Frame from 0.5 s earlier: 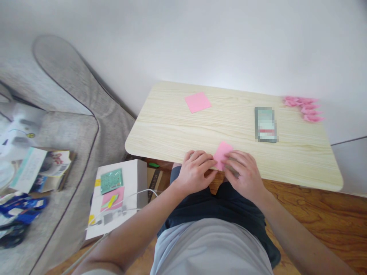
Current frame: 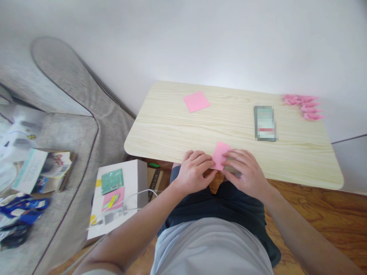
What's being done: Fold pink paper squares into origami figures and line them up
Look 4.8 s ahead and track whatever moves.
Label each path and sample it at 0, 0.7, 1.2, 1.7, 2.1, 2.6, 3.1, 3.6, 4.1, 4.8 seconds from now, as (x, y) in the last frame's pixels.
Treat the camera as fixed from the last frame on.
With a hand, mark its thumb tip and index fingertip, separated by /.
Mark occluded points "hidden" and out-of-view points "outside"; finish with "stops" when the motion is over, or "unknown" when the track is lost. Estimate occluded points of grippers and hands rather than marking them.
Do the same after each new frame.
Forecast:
creased pink origami paper: (221, 156) (218, 151) (220, 152) (218, 147) (223, 149) (220, 148) stops
left hand: (216, 170)/(216, 167) (205, 159)/(208, 153) (211, 162)/(211, 153) (216, 165)/(221, 160) (221, 164)/(223, 158) (217, 161)/(220, 162) (216, 160)/(216, 160) (215, 156)/(212, 159) (214, 156)/(210, 159) (211, 157)/(209, 158)
right hand: (225, 171)/(222, 165) (224, 163)/(220, 160) (224, 157)/(222, 139) (225, 157)/(221, 157) (233, 158)/(232, 154) (233, 163)/(229, 157) (230, 161)/(229, 159) (228, 156)/(229, 156) stops

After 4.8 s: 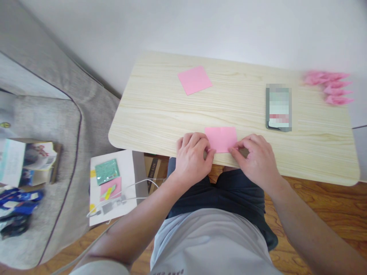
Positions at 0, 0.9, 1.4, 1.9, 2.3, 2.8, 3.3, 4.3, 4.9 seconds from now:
left hand: (213, 151)/(210, 152) (212, 150)/(213, 143) (211, 150)/(214, 143) (213, 148)/(213, 143) (212, 148)/(214, 144) (212, 149)/(214, 144) (212, 152)/(215, 145) (210, 162)/(216, 154) (206, 159)/(208, 153)
right hand: (231, 149)/(236, 151) (234, 150)/(238, 150) (235, 150)/(240, 153) (238, 151)/(241, 148) (236, 157)/(231, 148) (214, 172)/(223, 149) (226, 170)/(234, 149) (221, 173)/(219, 154) (217, 182)/(219, 162)

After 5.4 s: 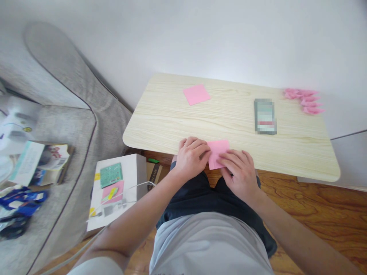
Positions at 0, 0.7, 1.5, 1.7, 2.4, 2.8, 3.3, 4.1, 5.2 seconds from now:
creased pink origami paper: (218, 154) (217, 147) (216, 146) (216, 146) (216, 146) (217, 146) (217, 146) (219, 147) (221, 154)
left hand: (210, 152)/(211, 152) (208, 151)/(206, 147) (209, 151)/(210, 146) (209, 151)/(210, 146) (211, 150)/(210, 145) (211, 150)/(210, 144) (211, 150)/(210, 144) (207, 151)/(211, 145) (212, 164)/(215, 161)
right hand: (223, 166)/(218, 161) (222, 148)/(222, 138) (224, 145)/(224, 147) (224, 145)/(224, 146) (225, 144)/(224, 145) (225, 144)/(224, 140) (229, 145)/(229, 141) (217, 169)/(215, 154) (223, 165)/(221, 161)

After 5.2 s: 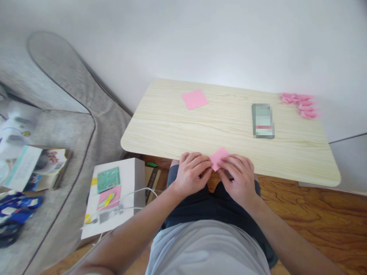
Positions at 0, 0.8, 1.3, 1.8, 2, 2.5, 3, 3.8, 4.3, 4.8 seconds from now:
creased pink origami paper: (219, 159) (219, 153) (220, 152) (219, 152) (220, 151) (221, 150) stops
left hand: (210, 168)/(213, 165) (212, 162)/(212, 162) (214, 155)/(215, 150) (216, 153)/(214, 147) (217, 152)/(214, 145) (219, 149)/(215, 145) (218, 149)/(216, 142) (221, 151)/(219, 147) stops
right hand: (221, 170)/(219, 166) (221, 162)/(222, 160) (226, 156)/(226, 157) (224, 151)/(227, 158) (225, 150)/(227, 157) (227, 149)/(229, 154) (227, 148)/(230, 154) (227, 149)/(231, 153) (227, 147)/(231, 152) (227, 151)/(229, 151)

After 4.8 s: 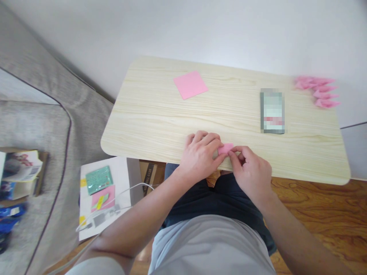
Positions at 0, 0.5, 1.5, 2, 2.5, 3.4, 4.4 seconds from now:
creased pink origami paper: (226, 149) (227, 149) (226, 150) (228, 150) (236, 154) (228, 152) (227, 151)
left hand: (226, 154)/(223, 148) (226, 154)/(224, 148) (221, 154)/(220, 145) (228, 156)/(231, 143) (227, 155)/(234, 154) (223, 159)/(219, 159) (218, 156)/(215, 157)
right hand: (232, 153)/(234, 151) (234, 154)/(232, 146) (238, 154)/(233, 146) (239, 156)/(238, 145) (239, 162)/(236, 156) (232, 162)/(232, 160) (230, 159)/(232, 159)

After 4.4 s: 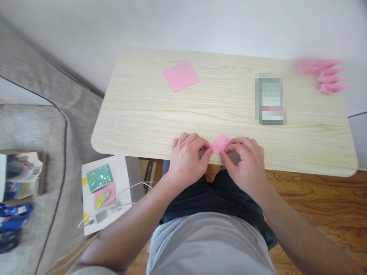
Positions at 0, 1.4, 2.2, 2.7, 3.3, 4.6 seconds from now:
creased pink origami paper: (220, 144) (221, 144) (220, 145) (219, 156) (221, 155) (219, 151)
left hand: (211, 150)/(208, 151) (213, 148)/(214, 148) (206, 151)/(215, 148) (210, 145)/(218, 148) (216, 157)/(217, 157) (216, 156)/(215, 159)
right hand: (224, 152)/(226, 153) (225, 153)/(225, 152) (226, 156)/(220, 151) (227, 169)/(219, 164) (228, 165)/(224, 164) (224, 155)/(227, 157)

